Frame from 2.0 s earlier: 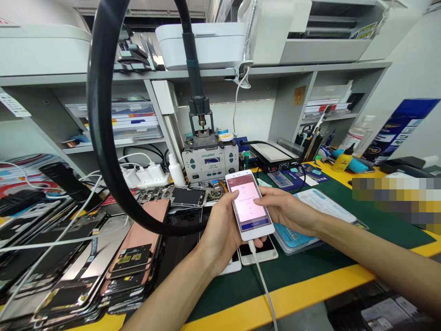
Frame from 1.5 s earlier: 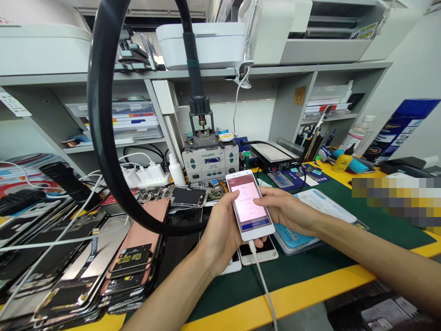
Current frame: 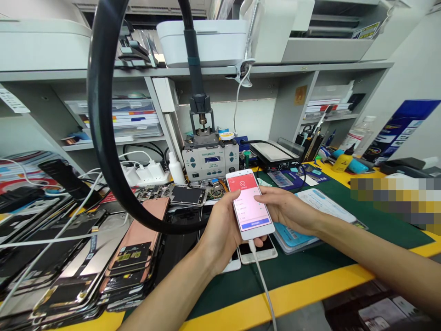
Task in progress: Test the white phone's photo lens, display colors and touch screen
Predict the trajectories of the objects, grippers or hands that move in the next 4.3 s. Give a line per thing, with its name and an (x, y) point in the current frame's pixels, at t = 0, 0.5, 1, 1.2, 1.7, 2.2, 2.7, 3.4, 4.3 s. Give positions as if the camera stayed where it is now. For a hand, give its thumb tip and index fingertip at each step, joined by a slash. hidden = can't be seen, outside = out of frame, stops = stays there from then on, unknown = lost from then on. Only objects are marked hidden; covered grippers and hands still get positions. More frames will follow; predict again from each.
white smartphone: (249, 204) (250, 204) (250, 204) (250, 204) (249, 204) (250, 204) (250, 204) (250, 199) (264, 191)
left hand: (239, 191)/(260, 194) (239, 191)/(259, 193) (240, 191)/(260, 195) (239, 191)/(259, 193) (239, 191)/(260, 194) (239, 191)/(259, 193) (239, 190)/(259, 195) (238, 197)/(253, 192) (262, 207)/(266, 193)
right hand: (253, 198)/(241, 194) (253, 192)/(242, 193) (253, 209)/(240, 194) (253, 196)/(242, 193) (252, 200)/(240, 194) (255, 202)/(240, 194) (255, 195)/(239, 189) (265, 203)/(244, 193) (273, 183)/(255, 188)

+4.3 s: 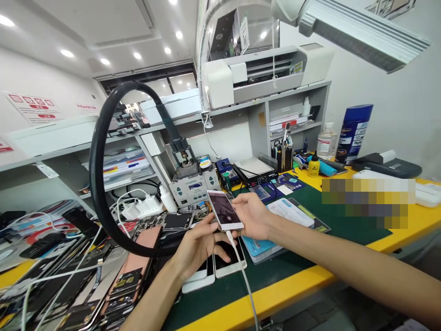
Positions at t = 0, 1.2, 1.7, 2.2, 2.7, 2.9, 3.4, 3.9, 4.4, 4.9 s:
white smartphone: (225, 211) (223, 213) (218, 212) (213, 215) (216, 218) (216, 217) (221, 219) (222, 220) (217, 218) (215, 218)
left hand: (219, 225)/(228, 211) (230, 239)/(231, 218) (207, 231)/(227, 215) (207, 230)/(222, 224) (200, 225)/(220, 205) (197, 225)/(219, 205) (203, 225)/(225, 207) (206, 222)/(226, 207) (203, 215)/(221, 205) (196, 210)/(218, 203)
right hand: (232, 202)/(219, 208) (234, 207)/(218, 207) (231, 209)/(217, 204) (228, 220)/(210, 210) (229, 216)/(217, 207) (230, 214)/(218, 207) (224, 205)/(221, 210) (222, 206)/(219, 209) (220, 216)/(214, 210) (225, 223)/(214, 212)

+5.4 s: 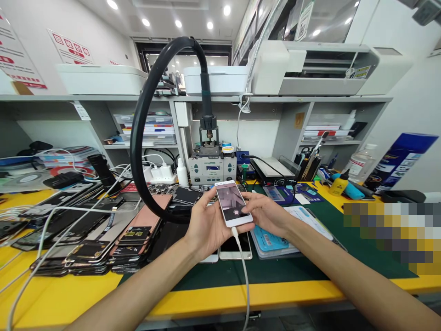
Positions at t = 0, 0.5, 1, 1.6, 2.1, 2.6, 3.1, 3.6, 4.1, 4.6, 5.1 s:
left hand: (219, 189)/(241, 191) (219, 189)/(243, 194) (226, 191)/(250, 204) (227, 199)/(247, 200) (229, 221)/(246, 208) (229, 216)/(245, 207) (223, 213)/(241, 202) (225, 216)/(243, 204) (225, 216)/(243, 203) (226, 215)/(239, 210) (227, 214)/(244, 211)
right hand: (244, 212)/(232, 196) (244, 208)/(242, 202) (246, 204)/(239, 201) (249, 203)/(240, 201) (252, 199)/(244, 202) unknown

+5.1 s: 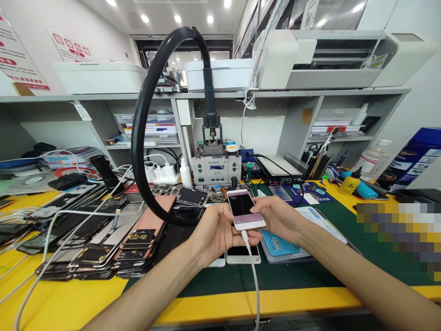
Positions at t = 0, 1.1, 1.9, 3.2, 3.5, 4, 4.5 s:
left hand: (234, 218)/(252, 214) (239, 221)/(249, 214) (239, 211)/(252, 220) (245, 213)/(249, 215) (245, 211)/(247, 215) (244, 211)/(248, 216) (237, 208)/(250, 219)
right hand: (252, 211)/(247, 207) (254, 214)/(239, 199) (251, 202)/(240, 201) (249, 207)/(246, 204) (251, 207)/(249, 205) (251, 207)/(249, 205) (249, 208)/(243, 202)

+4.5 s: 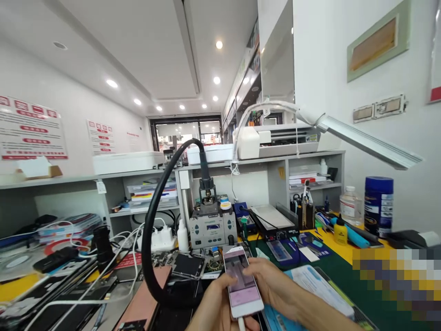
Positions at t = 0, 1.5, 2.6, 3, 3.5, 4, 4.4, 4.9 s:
left hand: (235, 276)/(250, 289) (235, 279)/(252, 290) (238, 283)/(247, 281) (241, 300)/(245, 277) (235, 283)/(250, 284) (235, 281)/(250, 283) (235, 281)/(249, 281) (234, 291)/(245, 287)
right hand: (245, 275)/(240, 267) (244, 274)/(239, 269) (244, 270)/(236, 267) (244, 270)/(235, 266) (244, 270)/(235, 266) (244, 270)/(235, 266) (245, 268)/(234, 264) (245, 263)/(233, 263)

